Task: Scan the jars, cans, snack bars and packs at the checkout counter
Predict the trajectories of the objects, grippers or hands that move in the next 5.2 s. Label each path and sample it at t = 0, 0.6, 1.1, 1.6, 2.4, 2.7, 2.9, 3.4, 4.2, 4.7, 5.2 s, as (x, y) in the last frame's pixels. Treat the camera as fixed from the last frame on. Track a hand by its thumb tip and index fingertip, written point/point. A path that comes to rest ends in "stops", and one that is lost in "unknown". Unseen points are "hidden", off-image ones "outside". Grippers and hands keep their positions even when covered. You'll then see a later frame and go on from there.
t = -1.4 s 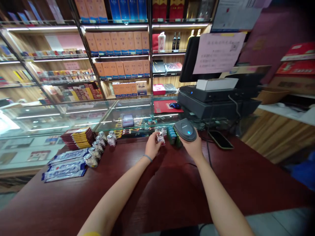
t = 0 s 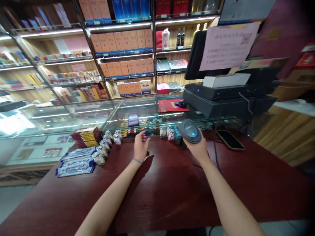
gray handheld barcode scanner: (190, 132) (170, 143) (162, 151) (154, 163) (172, 139) (188, 131) (194, 129) (196, 129) (193, 130) (178, 139) (166, 149)
small clear jar with pink contents: (118, 139) (117, 141) (120, 141) (125, 142) (133, 143) (152, 141) (165, 140) (172, 139) stops
left hand: (148, 139)/(144, 132) (122, 143)/(114, 135) (122, 142)/(117, 135) unknown
right hand: (182, 138)/(188, 131) (165, 149)/(168, 139) (162, 157)/(161, 146) (161, 165)/(156, 158) (171, 146)/(174, 138) (183, 138)/(189, 131) (187, 136)/(194, 130) (189, 135)/(196, 129) (186, 136)/(193, 131) (173, 145)/(177, 135) (165, 156)/(165, 144)

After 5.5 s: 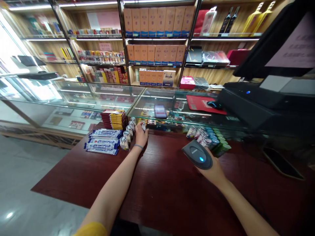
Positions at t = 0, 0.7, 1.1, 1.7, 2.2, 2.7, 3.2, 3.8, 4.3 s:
gray handheld barcode scanner: (198, 155) (187, 164) (191, 160) (247, 141) (279, 141) (282, 142) (259, 139) (194, 157) (179, 165)
small clear jar with pink contents: (144, 127) (157, 134) (156, 134) (185, 143) (209, 150) stops
left hand: (147, 129)/(144, 122) (156, 130)/(155, 123) (154, 129)/(155, 123) (187, 143)/(183, 134) (209, 154)/(212, 147) (210, 155)/(208, 143) (182, 145)/(176, 133) (131, 144)/(119, 134) (129, 145)/(120, 138)
right hand: (195, 161)/(197, 148) (195, 168)/(188, 157) (197, 166)/(193, 154) (235, 147)/(246, 139) (262, 146)/(271, 143) (265, 146)/(271, 143) (242, 146)/(250, 139) (187, 164)/(193, 153) (176, 171)/(180, 162)

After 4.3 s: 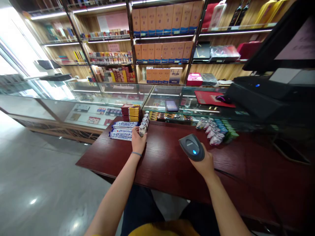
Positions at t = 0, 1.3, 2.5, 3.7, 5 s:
gray handheld barcode scanner: (192, 147) (189, 154) (244, 157) (220, 152) (183, 152)
small clear jar with yellowish contents: (142, 130) (156, 138) (202, 127) stops
small clear jar with yellowish contents: (144, 128) (144, 128) (144, 128) (144, 128) (157, 132)
left hand: (146, 134)/(139, 127) (155, 135)/(154, 129) (204, 131)/(204, 123) (174, 128)/(170, 119) (156, 134)/(152, 122)
right hand: (190, 153)/(193, 145) (196, 160)/(192, 149) (246, 162)/(248, 153) (225, 159)/(224, 150) (189, 158)/(185, 148)

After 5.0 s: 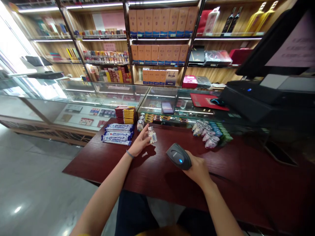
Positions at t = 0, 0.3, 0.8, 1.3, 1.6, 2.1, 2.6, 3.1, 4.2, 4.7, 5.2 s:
gray handheld barcode scanner: (179, 157) (175, 162) (178, 160) (183, 156) (200, 157) (233, 165) (233, 167) (231, 165) (184, 154) (186, 157) (177, 161)
small clear jar with yellowish contents: (153, 136) (153, 137) (149, 136) (153, 136) (168, 135) (198, 134) stops
small clear jar with yellowish contents: (140, 126) (140, 126) (140, 126) (140, 126) (140, 126) (140, 126) (140, 126) (140, 126) (141, 125) (149, 130) (155, 135)
left hand: (151, 137)/(148, 125) (152, 138)/(149, 126) (151, 137)/(147, 126) (155, 138)/(151, 127) (171, 139)/(167, 128) (200, 140)/(199, 129) (202, 138)/(202, 129) (202, 140)/(196, 125) (146, 131)/(140, 119) (150, 132)/(147, 122) (154, 135)/(153, 125)
right hand: (185, 162)/(181, 152) (183, 167)/(177, 157) (186, 165)/(180, 154) (190, 162)/(185, 153) (208, 164)/(204, 156) (241, 173)/(237, 164) (244, 174)/(238, 164) (242, 174)/(236, 162) (191, 158)/(186, 150) (191, 159)/(188, 151) (185, 166)/(179, 155)

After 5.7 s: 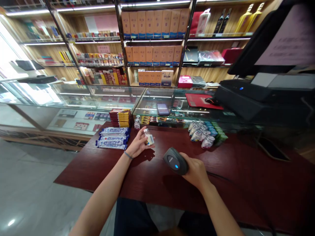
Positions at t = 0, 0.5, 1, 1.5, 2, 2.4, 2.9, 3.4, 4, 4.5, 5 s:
gray handheld barcode scanner: (176, 161) (180, 157) (213, 164) (234, 170) (232, 172) (224, 163) (193, 154) (181, 153) (181, 155) (176, 161) (177, 158)
small clear jar with yellowish contents: (149, 138) (151, 136) (185, 139) (198, 140) stops
small clear jar with pink contents: (137, 123) (137, 123) (137, 123) (137, 123) (137, 123) (137, 123) (136, 126) (139, 125) (150, 129) (153, 137) (154, 138)
left hand: (148, 137)/(146, 127) (151, 136)/(148, 127) (188, 142)/(183, 132) (198, 145)/(200, 136) (199, 145)/(197, 132) (195, 142)/(186, 128) (144, 128)/(136, 121) (143, 129)/(136, 118) (149, 127)/(145, 119) (152, 135)/(150, 127) (154, 138)/(151, 130)
right hand: (183, 167)/(178, 154) (188, 164)/(183, 154) (221, 172)/(217, 160) (243, 178)/(239, 166) (244, 179)/(237, 168) (231, 169)/(228, 160) (199, 159)/(196, 150) (186, 157)/(183, 150) (186, 159)/(184, 149) (183, 166)/(178, 159) (184, 164)/(180, 153)

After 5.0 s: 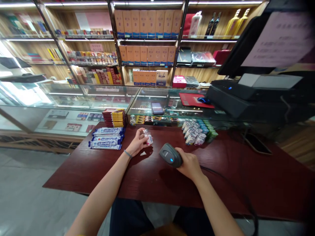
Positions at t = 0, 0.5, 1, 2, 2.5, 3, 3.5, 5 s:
gray handheld barcode scanner: (171, 155) (187, 155) (231, 167) (239, 168) (205, 159) (173, 152) (172, 154) (171, 158)
small clear jar with pink contents: (148, 137) (156, 137) (196, 145) (204, 144) stops
small clear jar with yellowish contents: (133, 120) (133, 120) (133, 120) (133, 120) (133, 120) (133, 120) (134, 119) (150, 137)
left hand: (148, 137)/(145, 129) (157, 138)/(152, 131) (200, 149)/(198, 140) (205, 150)/(209, 140) (161, 134)/(158, 126) (131, 131)/(124, 125) (140, 124)/(132, 114) (149, 138)/(148, 128)
right hand: (178, 161)/(174, 151) (193, 161)/(191, 151) (237, 175)/(237, 164) (245, 175)/(244, 163) (212, 165)/(208, 156) (179, 156)/(175, 150) (178, 158)/(172, 150) (178, 163)/(174, 154)

